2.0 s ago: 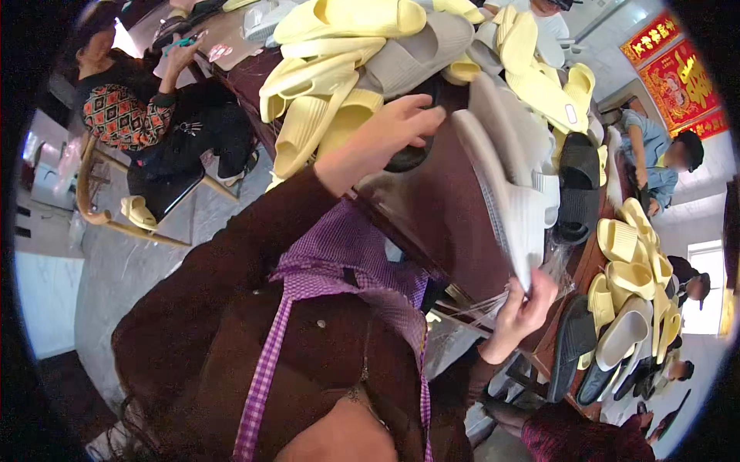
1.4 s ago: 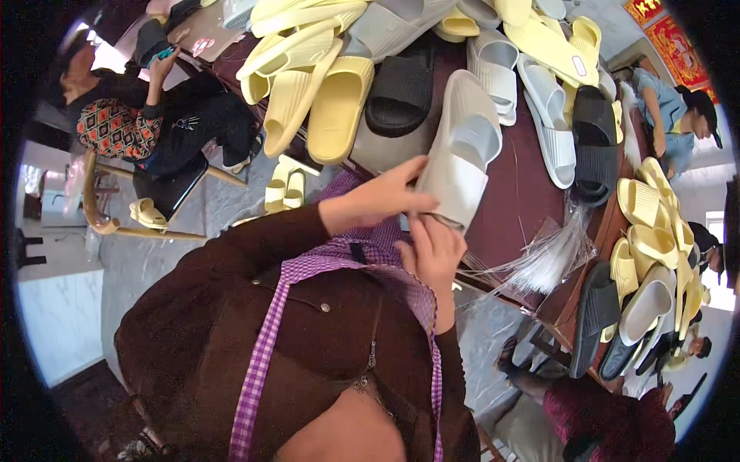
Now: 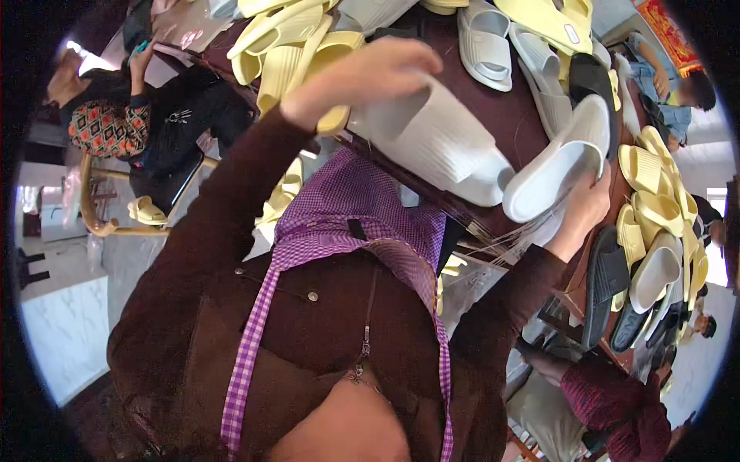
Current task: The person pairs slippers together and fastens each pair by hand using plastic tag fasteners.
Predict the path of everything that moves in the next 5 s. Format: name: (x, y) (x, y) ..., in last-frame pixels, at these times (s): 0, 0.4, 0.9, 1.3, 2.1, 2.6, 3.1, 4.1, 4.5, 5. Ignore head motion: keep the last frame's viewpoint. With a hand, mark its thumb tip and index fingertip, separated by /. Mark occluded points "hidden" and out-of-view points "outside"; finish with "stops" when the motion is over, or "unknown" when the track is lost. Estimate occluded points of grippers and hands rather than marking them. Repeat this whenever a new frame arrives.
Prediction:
gray ribbed slipper: (560, 162) (488, 165) (486, 164) (491, 159) stops
thin clear plastic tag fastener: hidden hidden hidden hidden hidden hidden (583, 235) (522, 301) (450, 274) hidden
left hand: (423, 81)/(436, 66) (475, 93)/(482, 85) (424, 88)/(428, 83) (418, 82)/(422, 80) (299, 142)/(299, 137) (296, 194)/(299, 179) (438, 171)/(447, 151) (447, 182)/(458, 171) (491, 250)/(500, 243) (532, 237)/(530, 227)
right hand: (594, 169)/(606, 160) (521, 156)/(530, 136) (517, 187)/(522, 176) (506, 226)/(510, 218) (540, 195)/(544, 194) (565, 197)/(565, 197) (602, 244)/(598, 242) (532, 297)/(531, 292) (451, 281)/(451, 271) (455, 304)/(456, 302)

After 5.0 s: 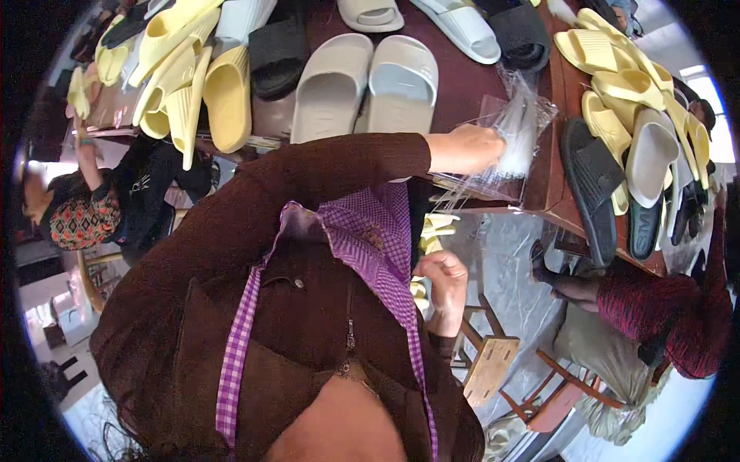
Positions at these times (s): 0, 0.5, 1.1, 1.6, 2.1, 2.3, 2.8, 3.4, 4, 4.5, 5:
thin clear plastic tag fastener: hidden hidden hidden (530, 246) (469, 181) (461, 179) (379, 136) (428, 93) (411, 61) (366, 48) (377, 52)
left hand: (492, 163)/(486, 154) (497, 152)/(492, 142) (498, 143)/(497, 141) (498, 222)/(519, 213) (393, 154)/(396, 143) (359, 159)/(358, 148) (327, 187)/(312, 188) (378, 136)/(371, 135) (368, 111)/(367, 106) (363, 107)/(364, 99) (356, 92)/(358, 75)
right hand: (430, 262)/(429, 259) (519, 367)/(514, 364) (556, 399)/(549, 395) (546, 282)/(540, 292) (522, 238)/(521, 244) (548, 211)/(546, 215) (428, 102)/(427, 92) (460, 70)/(459, 65) (438, 38)/(442, 35) (378, 37)/(375, 32) (384, 28)/(382, 23)

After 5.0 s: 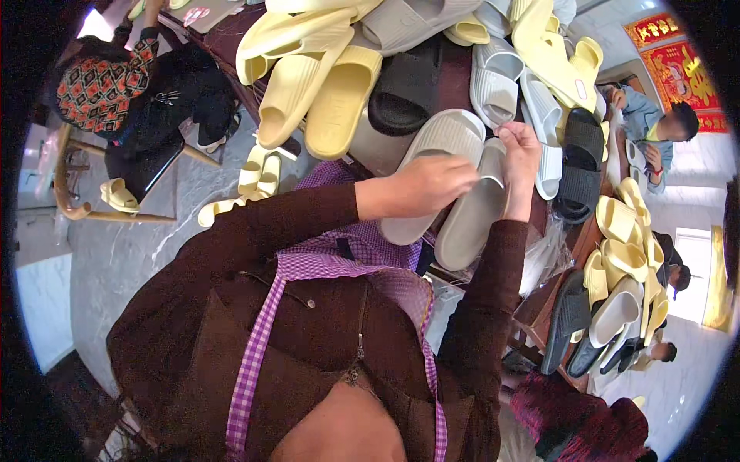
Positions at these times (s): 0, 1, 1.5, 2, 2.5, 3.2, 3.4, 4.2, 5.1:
gray ribbed slipper: (437, 157) (437, 157) (437, 157) (437, 157) (437, 157) (478, 191) (633, 236) hidden hidden
gray ribbed slipper: (475, 210) (475, 210) (475, 210) (475, 210) (475, 210) (536, 186) (662, 231) hidden hidden
yellow ribbed slipper: (295, 25) (295, 25) (295, 25) (295, 25) (295, 25) (295, 25) (295, 25) (310, 3) (466, 175)
yellow ribbed slipper: hidden hidden hidden hidden (298, 33) (298, 33) (298, 33) (305, 30) (436, 148)
thin clear plastic tag fastener: (491, 156) (499, 140) (494, 144) (491, 142) hidden hidden hidden hidden hidden
left hand: (466, 185)/(475, 173) (499, 133)/(499, 136) (497, 135)/(491, 143) (494, 134)/(493, 142) (478, 131)/(485, 116) (399, 154)/(410, 142) (376, 153)/(386, 137) (270, 34)/outside (397, 188)/(424, 204)
right hand: (501, 131)/(502, 125) (504, 143)/(505, 139) (496, 145)/(498, 143) (496, 144)/(496, 143) (511, 182)/(512, 180) (513, 194)/(521, 196) (654, 250)/(661, 244) (456, 192)/(452, 186) (557, 197)/(540, 172)

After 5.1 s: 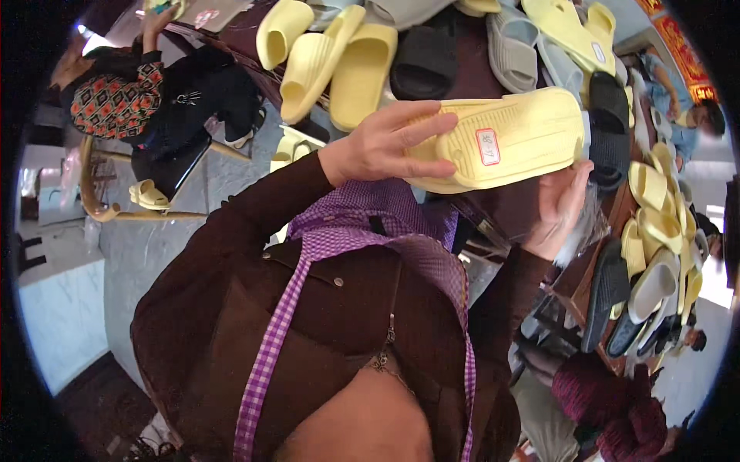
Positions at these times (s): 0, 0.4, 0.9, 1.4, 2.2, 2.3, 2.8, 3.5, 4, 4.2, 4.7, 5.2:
yellow ribbed slipper: (495, 141) (509, 157) (514, 155) (548, 187) (496, 182) (497, 183) (494, 185) (502, 184) (498, 175) stops
yellow ribbed slipper: (462, 115) (482, 131) (486, 129) (500, 144) (507, 136) (509, 135) (505, 135) (544, 185) (544, 173) (545, 175) (545, 179) (544, 184)
light blue-gray ribbed slipper: hidden hidden hidden hidden hidden hidden outside (283, 72) (293, 26) (295, 22) (303, 9) (311, 6)
yellow ribbed slipper: (316, 67) (316, 67) (316, 67) (316, 67) (316, 67) (316, 67) (316, 67) (316, 67) (316, 67) (316, 67) (316, 67) (254, 96)
left hand: (426, 154)/(453, 166) (428, 158)/(453, 137) (409, 157)/(428, 122) (452, 151)/(465, 133) (444, 141)/(462, 135) (432, 147)/(445, 133) (434, 189)/(449, 162) (380, 127)/(386, 98) (315, 74)/(297, 35) (309, 64)/(277, 27) (319, 56)/(287, 22) (307, 61)/(283, 43)
right hand: (588, 161)/(569, 137) (584, 178)/(580, 160) (580, 181)/(582, 164) (603, 211)/(603, 191) (474, 217)/(480, 201) (459, 213)/(462, 199) (513, 167)/(517, 153) (538, 186)/(539, 202) (536, 177)/(536, 192) (531, 171)/(535, 186) (487, 68)/(499, 54) (352, 19)/outside

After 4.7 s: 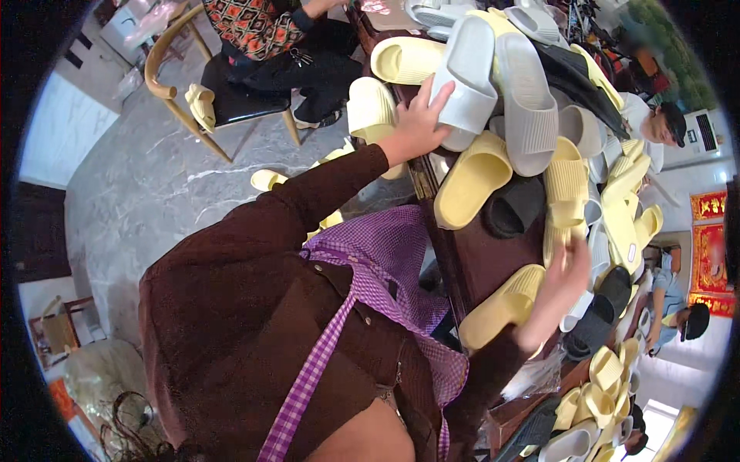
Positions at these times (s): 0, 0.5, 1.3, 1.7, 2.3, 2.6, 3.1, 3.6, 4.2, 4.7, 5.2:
light blue-gray ribbed slipper: (465, 81) (473, 84) (620, 370) (605, 395) (600, 384) stops
light gray ribbed slipper: (527, 106) (533, 96) (636, 363) (619, 347) stops
yellow ribbed slipper: (373, 118) (379, 122) (485, 114) (537, 168) (516, 197) (519, 192) (519, 178) (524, 170) (526, 177) stops
yellow ribbed slipper: (409, 61) (409, 61) (511, 83) (565, 131) (588, 179) stops
thin clear plastic tag fastener: hidden hidden hidden hidden hidden hidden hidden hidden hidden (467, 384) (471, 424)
left hand: (448, 129)/(450, 84) (437, 127)/(428, 94) (533, 36)/(541, 39) (578, 101)/(579, 94) (513, 193)/(535, 157) (518, 183)/(538, 144) (519, 172)/(537, 135) (532, 157)/(549, 131) (501, 201)/(519, 172) (479, 373)/(492, 377) (484, 407)/(487, 408)
right hand: (561, 241)/(574, 235) (495, 125)/(506, 109) (612, 389)/(622, 385) (616, 391)/(631, 386) (550, 392)/(573, 391) (576, 393)/(595, 392) (546, 424)/(562, 422) (556, 421)/(570, 415) (507, 414)/(509, 414) (449, 389)/(447, 385) outside/(439, 461)

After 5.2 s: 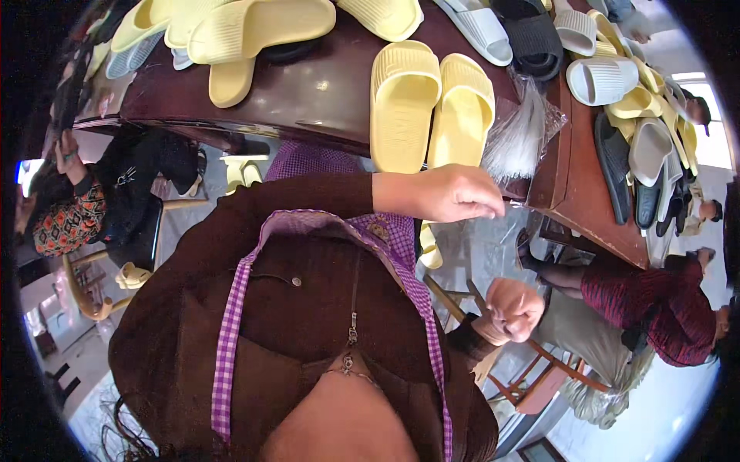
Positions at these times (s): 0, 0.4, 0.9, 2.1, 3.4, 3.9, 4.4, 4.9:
thin clear plastic tag fastener: (497, 248) (494, 203) (506, 201) (467, 104) (450, 114) (462, 122) (460, 110) (457, 107)
left hand: (490, 218)/(496, 215) (480, 195)/(490, 190) (470, 199)/(473, 191) (430, 123)/(429, 116) (402, 165)/(400, 159) (425, 178)/(423, 172) (418, 151)/(418, 145) (406, 136)/(407, 129)
right hand: (519, 322)/(509, 316) (515, 203)/(511, 207) (546, 206)/(540, 208) (488, 104)/(488, 107) (486, 85)/(489, 87) (488, 85)/(491, 88) (487, 86)/(490, 89) (491, 82)/(493, 83)

